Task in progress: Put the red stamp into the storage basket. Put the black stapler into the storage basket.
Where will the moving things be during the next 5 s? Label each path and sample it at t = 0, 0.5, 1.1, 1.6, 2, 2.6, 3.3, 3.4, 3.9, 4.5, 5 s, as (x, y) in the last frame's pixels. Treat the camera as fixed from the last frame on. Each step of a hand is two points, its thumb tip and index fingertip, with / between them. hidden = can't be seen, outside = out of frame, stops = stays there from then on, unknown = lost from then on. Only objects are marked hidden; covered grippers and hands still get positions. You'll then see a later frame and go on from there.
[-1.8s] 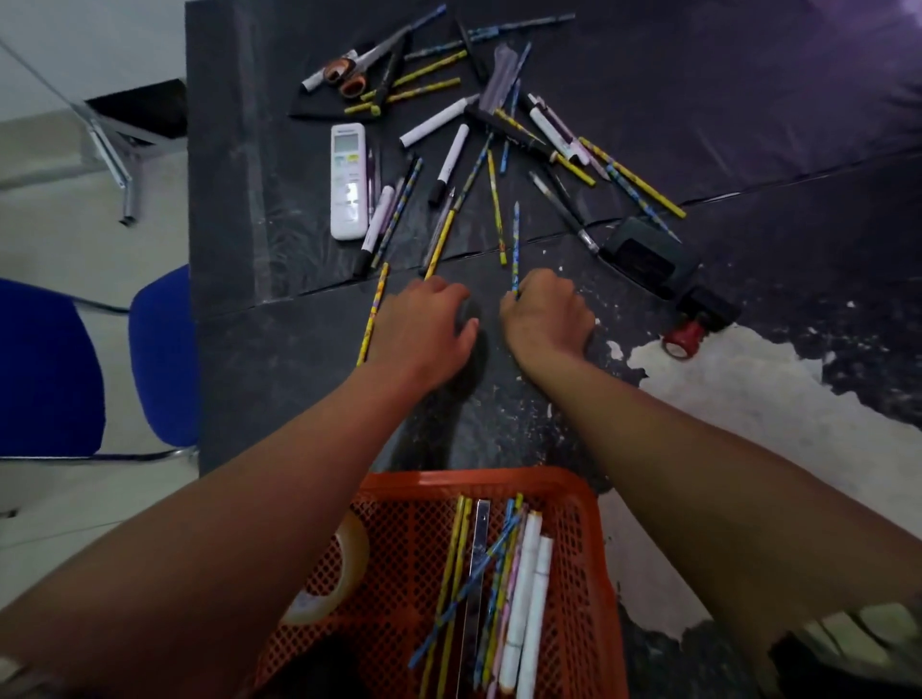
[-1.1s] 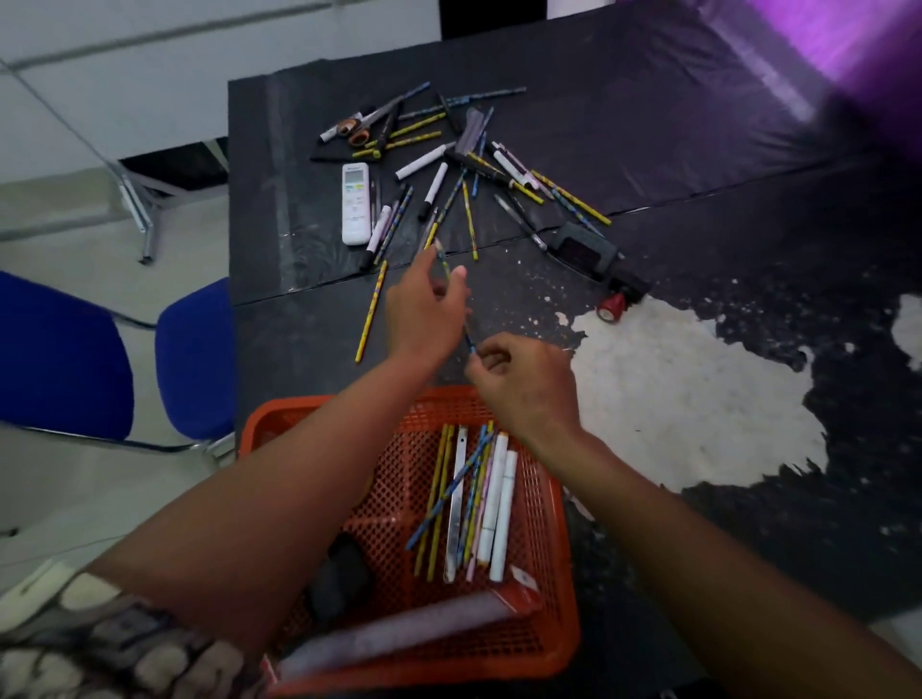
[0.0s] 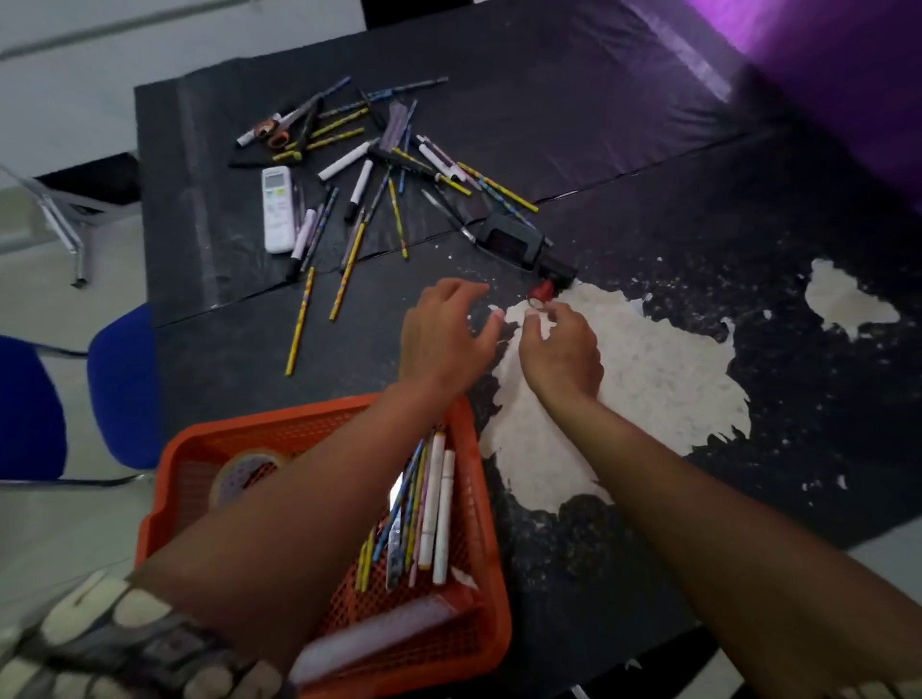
red stamp with black base: (549, 282) (549, 282) (442, 309) (377, 439) (347, 481) (347, 490) (347, 500) stops
black stapler: (510, 242) (510, 242) (510, 242) (510, 242) (510, 242) (510, 242) (502, 238) (503, 242) (460, 303) (399, 481) (396, 574)
left hand: (497, 311)/(483, 289) (508, 288)/(502, 273) (421, 269)/(412, 285) (365, 410)/(361, 414) (346, 464)/(327, 483) (421, 365)/(401, 347) (478, 240)/(466, 218) (479, 244)/(466, 220) (438, 311)/(444, 256) (371, 493)/(375, 454) (372, 588)/(377, 566)
right hand: (535, 305)/(543, 301) (528, 279)/(539, 304) (423, 339)/(438, 332) (421, 439)/(450, 402) (428, 459)/(479, 406) (460, 368)/(492, 330) (515, 238)/(527, 218) (518, 238)/(524, 224) (474, 278)/(465, 269) (464, 441)/(482, 405) (473, 478)/(462, 466)

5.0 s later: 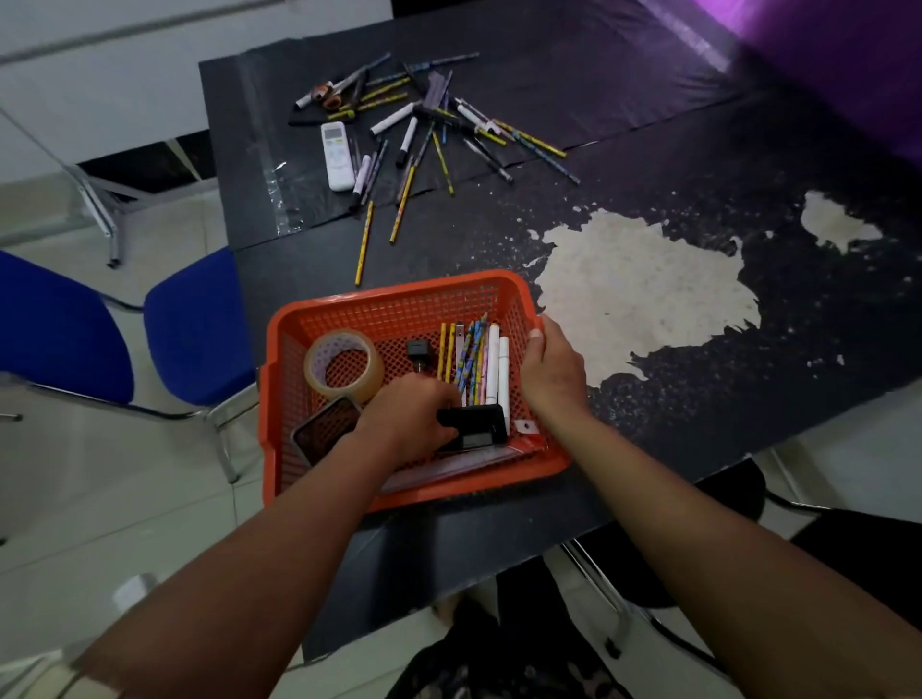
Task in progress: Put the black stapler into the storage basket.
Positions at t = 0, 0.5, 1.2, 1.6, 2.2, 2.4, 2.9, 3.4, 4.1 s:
yellow patterned pencil: (364, 244) (364, 244) (364, 241) (361, 246) (374, 246) (410, 299) (436, 366) stops
orange storage basket: (411, 389) (411, 389) (411, 389) (411, 389) (411, 389) (411, 389) (411, 389) (419, 391) (372, 360)
left hand: (454, 425)/(456, 409) (445, 299)/(434, 294) (318, 253)/(313, 245) (320, 251)/(319, 250) (360, 202)/(364, 213) (410, 248)/(399, 269) (442, 327)/(437, 340) (308, 368)/(302, 357) (223, 341)/(232, 342)
right hand: (539, 327)/(525, 328) (499, 283)/(504, 265) (346, 248)/(369, 255) (347, 248)/(364, 254) (385, 238)/(395, 249) (465, 261)/(467, 239) (499, 307)/(514, 265) (533, 347)/(544, 297) (477, 319)/(481, 283)

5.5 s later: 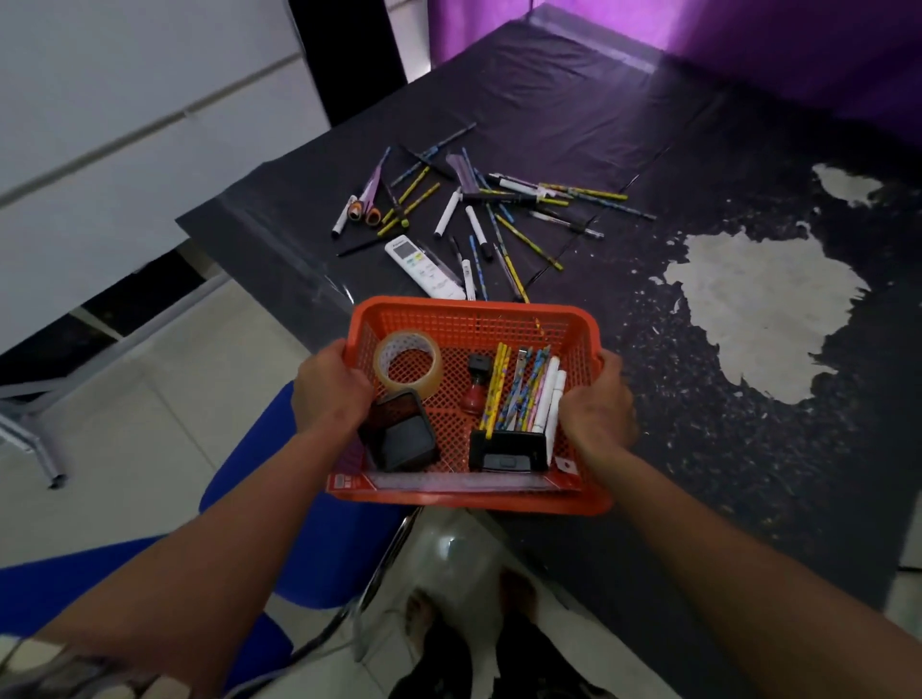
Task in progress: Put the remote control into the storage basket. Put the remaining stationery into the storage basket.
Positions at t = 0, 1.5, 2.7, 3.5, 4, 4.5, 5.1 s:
orange storage basket: (471, 405) (475, 424) (469, 408) stops
white remote control: (424, 270) (417, 271) (455, 397) (443, 389) (426, 400) stops
white marker with black cap: (470, 282) (470, 282) (470, 282) (470, 282) (470, 282) (469, 282) (487, 232)
left hand: (352, 363)/(358, 356) (410, 285)/(416, 247) (459, 410)/(443, 399) (474, 396)/(439, 392) (480, 302)/(474, 297) (444, 276)/(449, 259) (488, 203)/(482, 223)
right hand: (579, 380)/(594, 351) (432, 290)/(446, 273) (571, 359)/(618, 337) (572, 368)/(606, 342) (526, 302)/(535, 287) (466, 295)/(485, 288) (482, 241)/(500, 259)

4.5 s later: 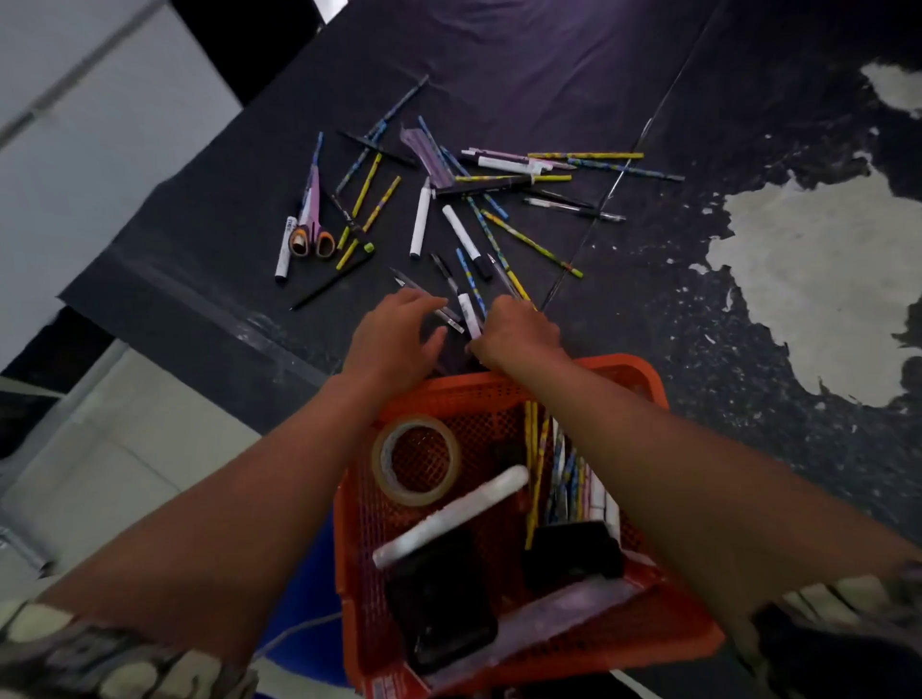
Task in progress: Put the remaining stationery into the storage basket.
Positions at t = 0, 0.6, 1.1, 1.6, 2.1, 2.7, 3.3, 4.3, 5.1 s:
white marker with black cap: (471, 320) (492, 269) (590, 376) (591, 454) stops
yellow patterned pencil: (521, 291) hidden hidden hidden (533, 308) (577, 230) (591, 351) (559, 474) (559, 474)
clear gray pen: (503, 277) (503, 277) (503, 277) (503, 277) (503, 277) (503, 277) hidden (513, 291) (534, 290)
left hand: (442, 332)/(442, 303) (491, 238)/(482, 258) (604, 339)/(589, 351) (606, 412)/(578, 428) (537, 309)/(524, 300) (554, 246)/(534, 259) (617, 321)/(600, 335) (507, 315)/(493, 294) (552, 246)/(513, 217)
right hand: (472, 344)/(493, 326) (489, 289)/(520, 316) (663, 373)/(667, 343) (649, 380)/(655, 352) (563, 335)/(576, 313) (581, 277)/(580, 291) (650, 377)/(651, 345) (537, 308)/(551, 298) (558, 330)/(566, 336)

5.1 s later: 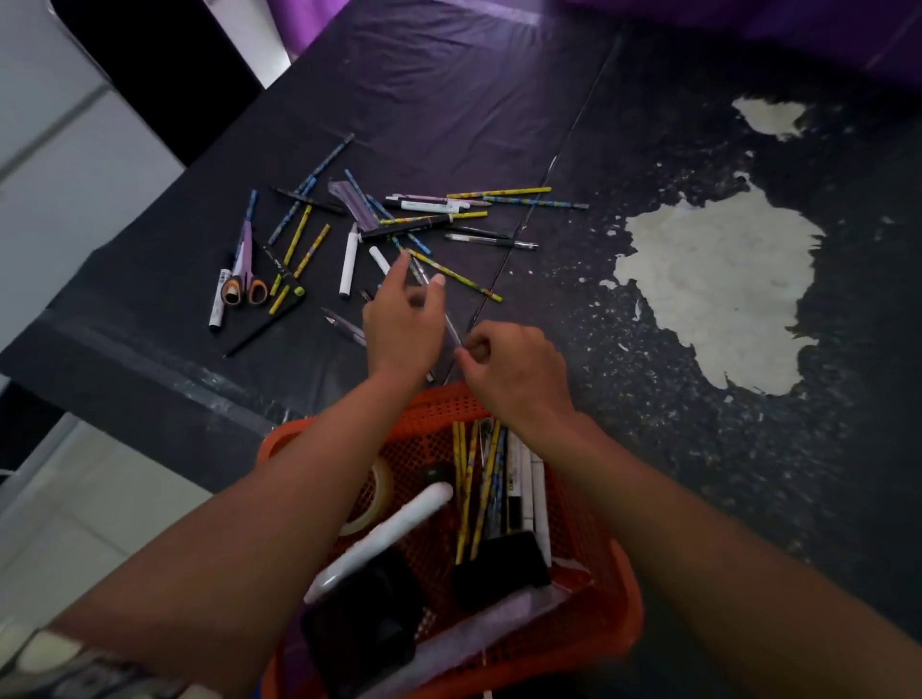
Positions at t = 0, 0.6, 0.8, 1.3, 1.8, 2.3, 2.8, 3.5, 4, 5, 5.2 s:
orange storage basket: (444, 548) (433, 524) (431, 524) (446, 533) (446, 533) (446, 533) (433, 521) (442, 541) (442, 541) (442, 541) (435, 529)
clear gray pen: (444, 314) (502, 431) hidden hidden hidden hidden hidden hidden hidden hidden hidden
yellow patterned pencil: (455, 275) (455, 275) (455, 275) (451, 274) (454, 262) (489, 317) (491, 424) hidden hidden hidden hidden
clear pen with black tip: (365, 348) (365, 348) (365, 348) (365, 348) (365, 348) (365, 348) (365, 348) (365, 348) (346, 332) (473, 386) (506, 440)
left hand: (440, 272)/(409, 249) (516, 420)/(503, 413) (514, 408)/(497, 399) (446, 313)/(438, 283) (436, 299)/(428, 261) (484, 322)/(484, 309) (510, 421)/(493, 435) (368, 352)/(355, 329) (342, 366)/(319, 334) (466, 334)/(459, 365) (508, 395)/(487, 429)
right hand: (456, 346)/(467, 352) (554, 413)/(563, 371) (544, 406)/(553, 365) (486, 295)/(490, 288) (486, 284)/(490, 288) (535, 313)/(529, 303) (553, 396)/(562, 366) (407, 355)/(412, 344) (371, 343)/(378, 334) (538, 379)/(537, 346) (545, 396)/(547, 359)

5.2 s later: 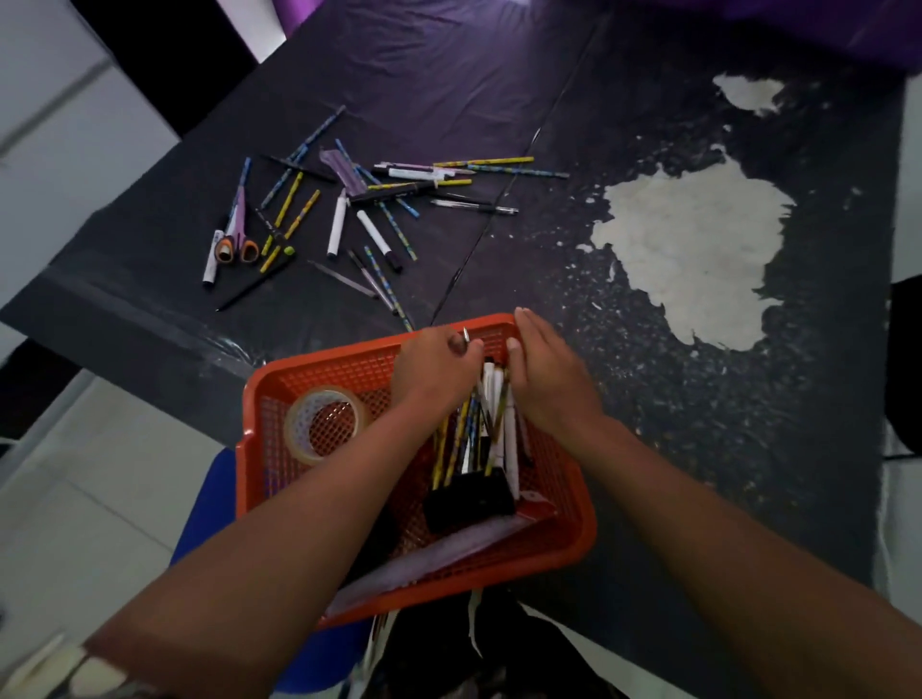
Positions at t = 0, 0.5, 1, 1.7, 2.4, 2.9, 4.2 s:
slim gray pen: (343, 278) (343, 278) (339, 276) (354, 275) (452, 389) (461, 422) (461, 422)
left hand: (480, 337)/(461, 370) (414, 309)/(402, 315) (333, 313)/(313, 277) (324, 233)/(328, 250) (453, 334)/(449, 354) (384, 293)/(381, 312) (343, 238)/(334, 235)
right hand: (515, 338)/(520, 307) (456, 320)/(462, 294) (346, 286)/(350, 280) (356, 280)/(356, 281) (483, 327)/(480, 306) (417, 300)/(426, 301) (358, 272)/(365, 276)

